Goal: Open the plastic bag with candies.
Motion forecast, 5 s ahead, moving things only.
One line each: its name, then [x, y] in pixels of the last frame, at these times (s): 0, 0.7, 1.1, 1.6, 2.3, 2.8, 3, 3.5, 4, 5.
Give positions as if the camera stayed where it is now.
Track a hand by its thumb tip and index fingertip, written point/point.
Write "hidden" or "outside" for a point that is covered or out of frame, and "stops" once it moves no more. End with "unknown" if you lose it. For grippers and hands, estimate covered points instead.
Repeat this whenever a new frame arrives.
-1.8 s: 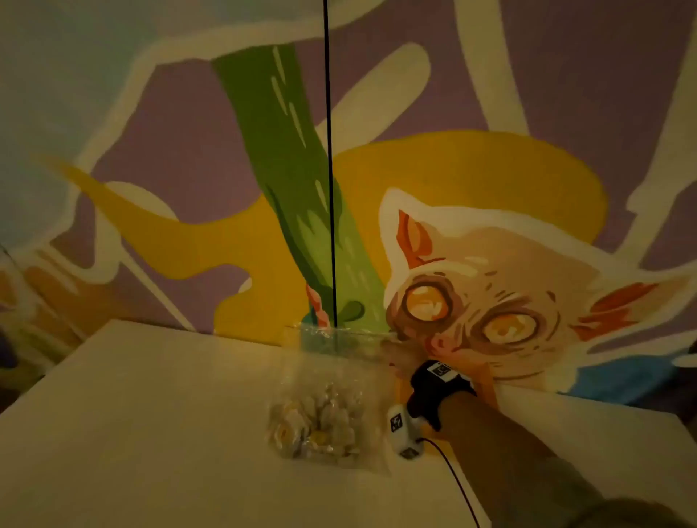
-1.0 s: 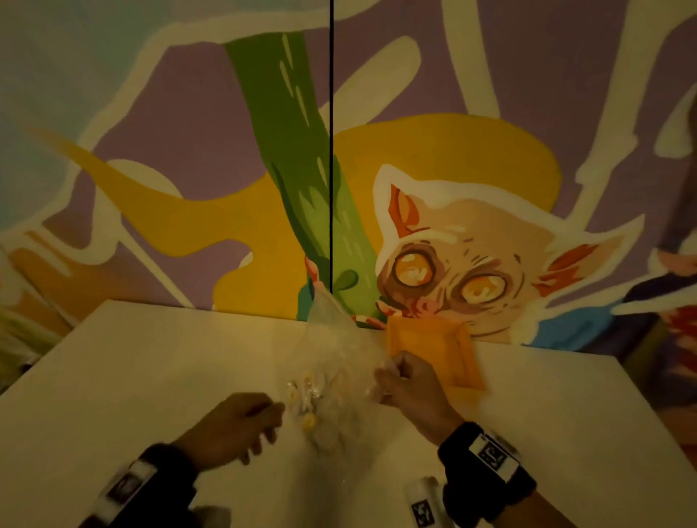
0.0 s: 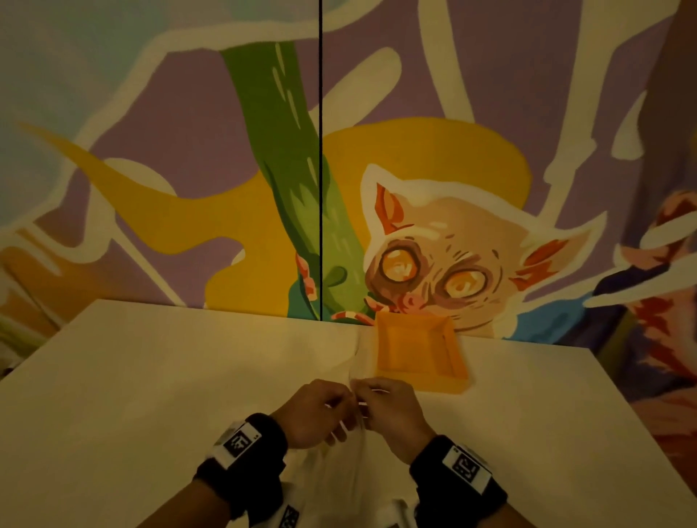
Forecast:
clear plastic bag of candies: [335, 457] [336, 453] [336, 448] [329, 424] [328, 425] [334, 432] [339, 430] [338, 434] [332, 429] [341, 424]
left hand: [351, 396]/[355, 418] [354, 398]/[355, 414] [345, 394]/[348, 407] [299, 381]/[291, 396] [291, 362]/[297, 373] [321, 358]/[322, 374] [313, 359]/[316, 366] [296, 369]/[285, 381] [311, 384]/[311, 401] [293, 397]/[288, 434]
right hand: [352, 379]/[346, 391] [347, 414]/[341, 392] [358, 410]/[359, 405] [395, 398]/[405, 389] [380, 363]/[373, 375] [355, 361]/[351, 356] [354, 373]/[347, 375] [360, 401]/[377, 410] [375, 387]/[362, 396] [366, 417]/[342, 419]

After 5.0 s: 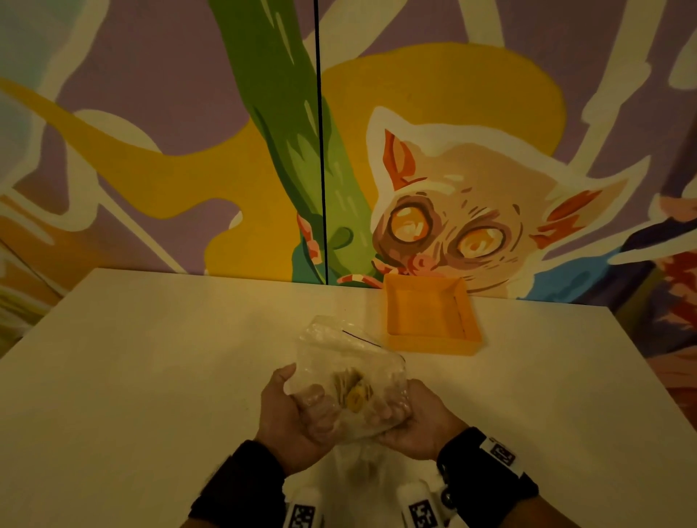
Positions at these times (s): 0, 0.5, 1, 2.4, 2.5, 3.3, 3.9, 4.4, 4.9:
clear plastic bag of candies: [352, 394] [357, 427] [356, 436] [352, 412] [352, 414] [362, 395] [349, 413] [361, 428] [354, 411]
left hand: [301, 367]/[297, 404] [349, 360]/[345, 369] [356, 342]/[342, 371] [307, 379]/[305, 386] [308, 386]/[318, 400] [322, 376]/[313, 372] [334, 372]/[332, 380] [353, 364]/[349, 386] [311, 389]/[318, 401]
right hand: [378, 387]/[353, 389] [411, 365]/[388, 395] [383, 390]/[371, 387] [374, 396]/[393, 421] [374, 419]/[392, 441] [403, 380]/[386, 390] [367, 385]/[375, 361] [375, 356]/[366, 383] [390, 402]/[391, 405]

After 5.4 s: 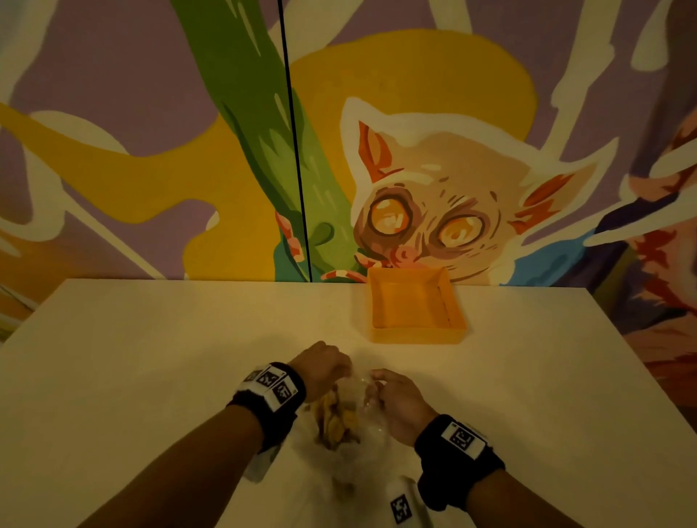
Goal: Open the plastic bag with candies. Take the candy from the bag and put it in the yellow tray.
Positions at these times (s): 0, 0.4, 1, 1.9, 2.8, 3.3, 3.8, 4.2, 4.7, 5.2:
clear plastic bag of candies: [343, 422] [343, 416] [343, 427] [348, 428] [351, 409] [347, 408] [351, 410] [334, 374] [345, 358] [389, 344]
left hand: [345, 367]/[346, 371] [330, 355]/[319, 378] [338, 369]/[329, 390] [323, 398]/[311, 381] [299, 405]/[297, 391] [298, 402]/[300, 401] [345, 376]/[347, 388] [310, 344]/[311, 361] [333, 366]/[333, 359] [357, 390]/[343, 379]
right hand: [378, 397]/[363, 382] [369, 399]/[363, 391] [366, 381]/[379, 382] [367, 406]/[386, 392] [401, 396]/[375, 385] [388, 381]/[390, 379] [382, 375]/[371, 388] [364, 415]/[365, 405] [377, 372]/[371, 365] [407, 395]/[397, 394]

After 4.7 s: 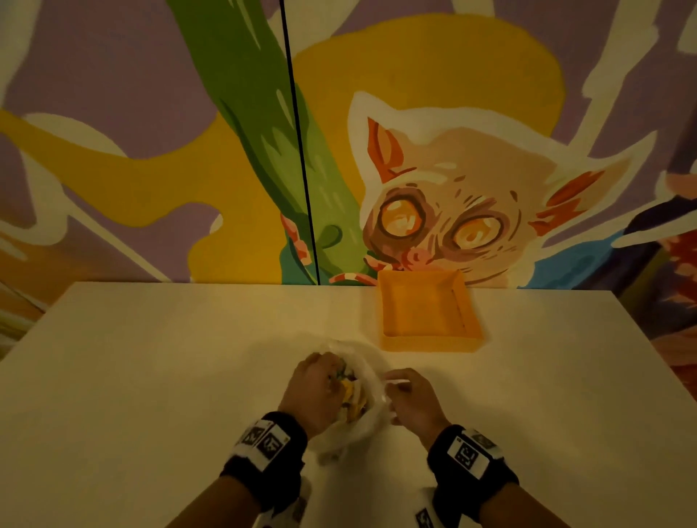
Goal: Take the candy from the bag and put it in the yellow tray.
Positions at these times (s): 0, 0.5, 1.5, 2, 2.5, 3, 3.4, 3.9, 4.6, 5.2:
clear plastic bag of candies: [354, 403] [406, 384] stops
handful of wrapped candies: hidden hidden [356, 376] [362, 363] [365, 352] [352, 317] [329, 333] [349, 373] [361, 352] [365, 310]
white wrapped candy: hidden hidden [368, 372] [374, 354] [379, 340] [373, 355] [365, 369] [364, 331] [382, 330] [400, 329]
left hand: [341, 381]/[342, 372] [367, 405]/[351, 391] [359, 355]/[364, 354] [372, 334]/[380, 341] [372, 321]/[374, 329] [346, 281]/[353, 288] [332, 307]/[334, 309] [348, 362]/[367, 347] [364, 353]/[371, 336] [355, 279]/[369, 296]
right hand: [388, 386]/[381, 379] [420, 413]/[409, 411] [363, 371]/[364, 374] [373, 350]/[369, 353] [384, 332]/[384, 338] [373, 350]/[374, 355] [364, 364]/[375, 366] [368, 334]/[378, 336] [385, 332]/[393, 335] [405, 330]/[411, 332]

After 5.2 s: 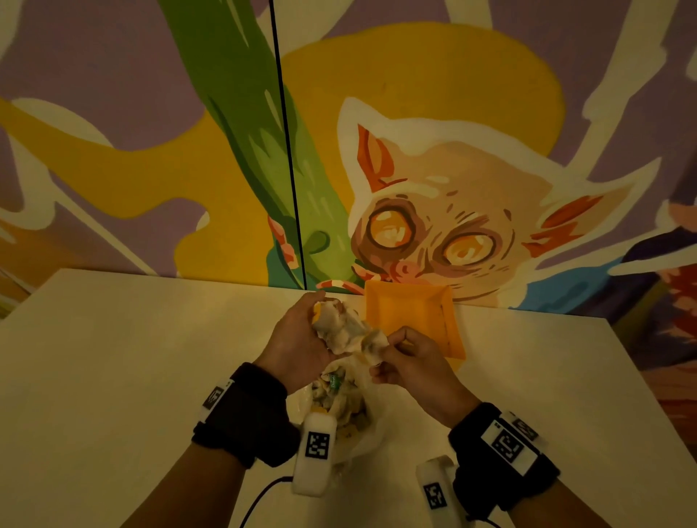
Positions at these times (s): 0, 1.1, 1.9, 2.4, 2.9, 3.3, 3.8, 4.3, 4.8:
handful of wrapped candies: [337, 326] [362, 308] [336, 311] [334, 313] [338, 320] [344, 319] [347, 314] stops
white wrapped candy: [374, 347] [398, 291] [373, 286] stops
white wrapped candy with yellow tag: hidden hidden hidden hidden hidden [345, 303] [360, 286] [360, 281] [368, 285]
left hand: [328, 292]/[341, 311] [370, 289]/[369, 305] [340, 295]/[342, 307] [340, 295]/[342, 309] [338, 293]/[351, 306] [343, 286]/[359, 305] [350, 286]/[363, 295] [358, 288]/[366, 290] [360, 294]/[367, 293]
right hand: [378, 349]/[385, 351] [403, 284]/[401, 283] [378, 289]/[374, 291] [379, 283]/[374, 284] [337, 321]/[333, 304] [347, 304]/[346, 306] [368, 275]/[369, 273] [363, 288]/[364, 280] [358, 290]/[362, 260]

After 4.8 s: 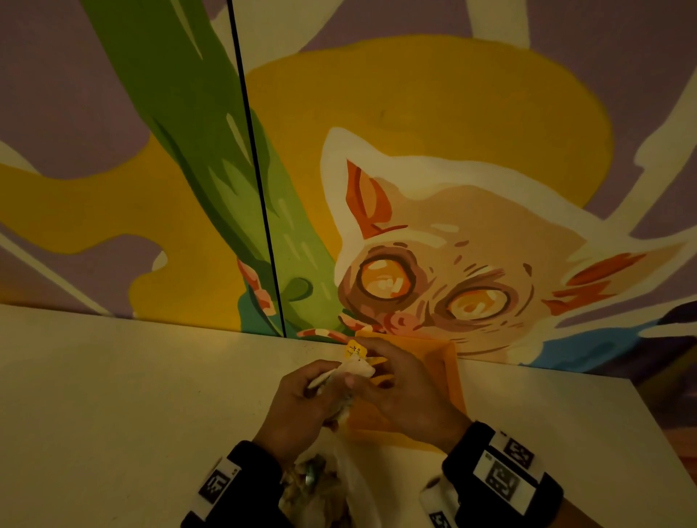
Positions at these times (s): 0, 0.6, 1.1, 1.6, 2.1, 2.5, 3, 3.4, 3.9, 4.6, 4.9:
handful of wrapped candies: [332, 396] [330, 389] [317, 394] [315, 393] [316, 399] [314, 402] [316, 406] [312, 404] [308, 405] stops
white wrapped candy with yellow tag: [355, 365] [358, 367] [371, 348] [367, 354] [367, 357] [367, 372] [368, 384] [364, 379] [364, 370] [369, 362] [368, 362]
left hand: [345, 375]/[355, 373] [346, 373]/[350, 370] [322, 376]/[328, 374] [321, 378]/[324, 374] [319, 384]/[324, 380] [317, 388]/[320, 381] [319, 389]/[322, 383] [315, 388]/[319, 382] [310, 389]/[315, 384] stops
right hand: [343, 374]/[348, 333] [354, 362]/[354, 356] [378, 346]/[377, 327] [381, 343]/[371, 343] [376, 338]/[368, 339] [382, 343]/[377, 349] [374, 406]/[359, 377] [371, 389]/[369, 380] [361, 378]/[367, 372] [374, 365]/[371, 366] [375, 367]/[370, 361]

